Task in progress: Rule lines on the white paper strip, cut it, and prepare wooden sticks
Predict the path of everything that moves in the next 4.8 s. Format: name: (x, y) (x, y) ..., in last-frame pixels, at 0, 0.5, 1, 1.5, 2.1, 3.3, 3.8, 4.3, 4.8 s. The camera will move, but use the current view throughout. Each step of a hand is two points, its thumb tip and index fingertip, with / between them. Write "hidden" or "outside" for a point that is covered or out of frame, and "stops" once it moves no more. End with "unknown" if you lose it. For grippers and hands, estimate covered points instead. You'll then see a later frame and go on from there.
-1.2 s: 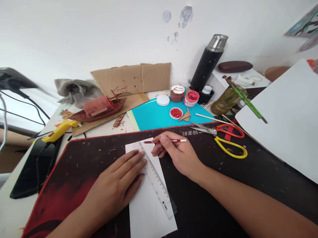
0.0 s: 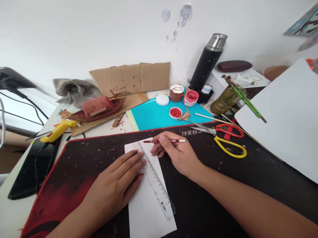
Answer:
red pencil: (164, 141) (163, 141) (163, 141) (163, 141) (160, 144) (159, 144) (159, 144) (163, 146) (167, 147)
right hand: (159, 134)/(152, 143) (158, 134)/(152, 143) (158, 134)/(151, 143) (158, 134)/(151, 143) (155, 138)/(146, 144) (153, 138)/(146, 144) (153, 139)/(147, 145) (156, 139)/(152, 151) (159, 137)/(157, 154)

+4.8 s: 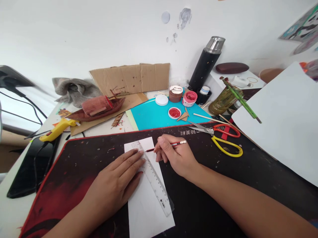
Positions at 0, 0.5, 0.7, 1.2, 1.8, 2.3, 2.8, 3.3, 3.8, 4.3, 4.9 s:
white paper strip: (146, 188) (146, 188) (146, 188) (146, 188) (146, 188) (146, 188) (151, 188) (154, 185) stops
clear plastic ruler: (154, 178) (154, 179) (154, 179) (154, 179) (153, 186) (154, 191) (156, 184) (157, 187) (144, 183) stops
red pencil: (166, 146) (167, 147) (167, 147) (167, 147) (170, 138) (166, 138) (164, 140) (161, 141) (159, 143) (161, 140) (161, 140)
left hand: (139, 172)/(148, 160) (139, 172)/(147, 160) (139, 172)/(148, 160) (140, 172)/(147, 160) (139, 173)/(147, 161) (144, 173)/(148, 163) (146, 170)/(149, 161) (146, 181)/(154, 172) (140, 179)/(149, 165) (140, 177)/(147, 163) (140, 176)/(147, 162)
right hand: (159, 136)/(156, 153) (159, 136)/(157, 154) (159, 136)/(157, 155) (159, 137)/(157, 155) (166, 128)/(157, 139) (162, 130)/(154, 139) (157, 136)/(149, 138) (154, 141)/(146, 141) (153, 143)/(145, 142) (155, 139)/(147, 140) (155, 138)/(147, 140)

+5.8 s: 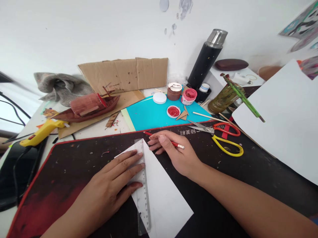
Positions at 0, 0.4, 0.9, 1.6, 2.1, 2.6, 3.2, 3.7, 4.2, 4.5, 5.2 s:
right hand: (159, 135)/(150, 139) (159, 135)/(150, 139) (160, 134)/(150, 140) (161, 134)/(151, 143) (161, 134)/(156, 146) (161, 133)/(154, 147) (160, 135)/(154, 146) (159, 135)/(153, 148) (158, 136)/(152, 148) (158, 136)/(152, 148) (157, 139)/(153, 151)

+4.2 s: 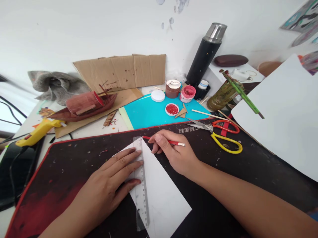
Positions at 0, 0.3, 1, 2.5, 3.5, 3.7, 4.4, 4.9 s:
clear plastic ruler: (140, 184) (140, 184) (140, 183) (140, 183) (142, 185) (143, 187) (148, 198) (148, 197)
red pencil: (163, 141) (163, 141) (164, 143) (167, 151) (167, 139) (165, 138) (161, 144) (160, 147)
left hand: (138, 179)/(145, 162) (138, 179)/(144, 162) (138, 180)/(145, 163) (138, 180)/(145, 163) (138, 179)/(142, 161) (139, 180)/(141, 162) (146, 196)/(135, 174) (147, 196)/(133, 177)
right hand: (155, 135)/(150, 146) (155, 134)/(150, 146) (155, 137)/(151, 149) (156, 142)/(153, 159) (160, 133)/(154, 142) (155, 136)/(150, 140) (149, 146)/(146, 144) (142, 153)/(145, 146)

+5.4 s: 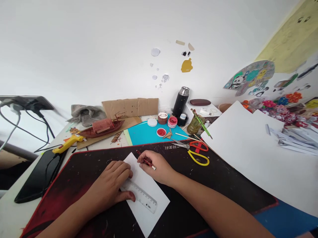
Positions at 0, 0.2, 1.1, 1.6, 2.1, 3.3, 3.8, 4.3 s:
white paper strip: (143, 192) (146, 185) (142, 179) (123, 150) (124, 145) (130, 148) stops
clear plastic ruler: (139, 194) (139, 190) (115, 170) stops
red pencil: (148, 163) (151, 157) (149, 155) (158, 154) hidden hidden hidden hidden
left hand: (137, 197)/(131, 179) (135, 192)/(130, 180) (125, 169)/(128, 166) (104, 151)/(99, 152) (105, 150)/(104, 148) (106, 149)/(104, 156) (108, 151)/(104, 154) (104, 150)/(101, 151)
right hand: (141, 165)/(139, 164) (145, 159)/(143, 157) (144, 157)/(140, 158) (153, 151)/(147, 150) (153, 140)/(149, 145) (155, 136)/(156, 144) stops

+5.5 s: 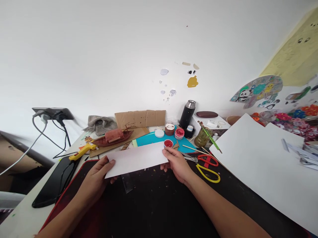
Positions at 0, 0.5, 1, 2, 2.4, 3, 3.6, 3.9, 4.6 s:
white paper strip: (136, 159) (144, 159) (140, 180) (136, 183) (136, 184) (136, 186) (135, 187) (130, 180) (131, 161)
left hand: (121, 165)/(114, 163) (127, 167)/(126, 162) (131, 172)/(128, 178) (133, 174)/(124, 183) (131, 172)/(131, 178) (132, 174)/(126, 181) (133, 175)/(127, 181) (132, 171)/(129, 164) (132, 182)/(133, 167)
right hand: (163, 148)/(161, 154) (155, 157)/(152, 165) (148, 167)/(153, 176) (146, 171)/(146, 179) (146, 170)/(145, 179) (145, 173)/(144, 181) (144, 174)/(144, 182) (146, 170)/(144, 177) (163, 148)/(161, 154)

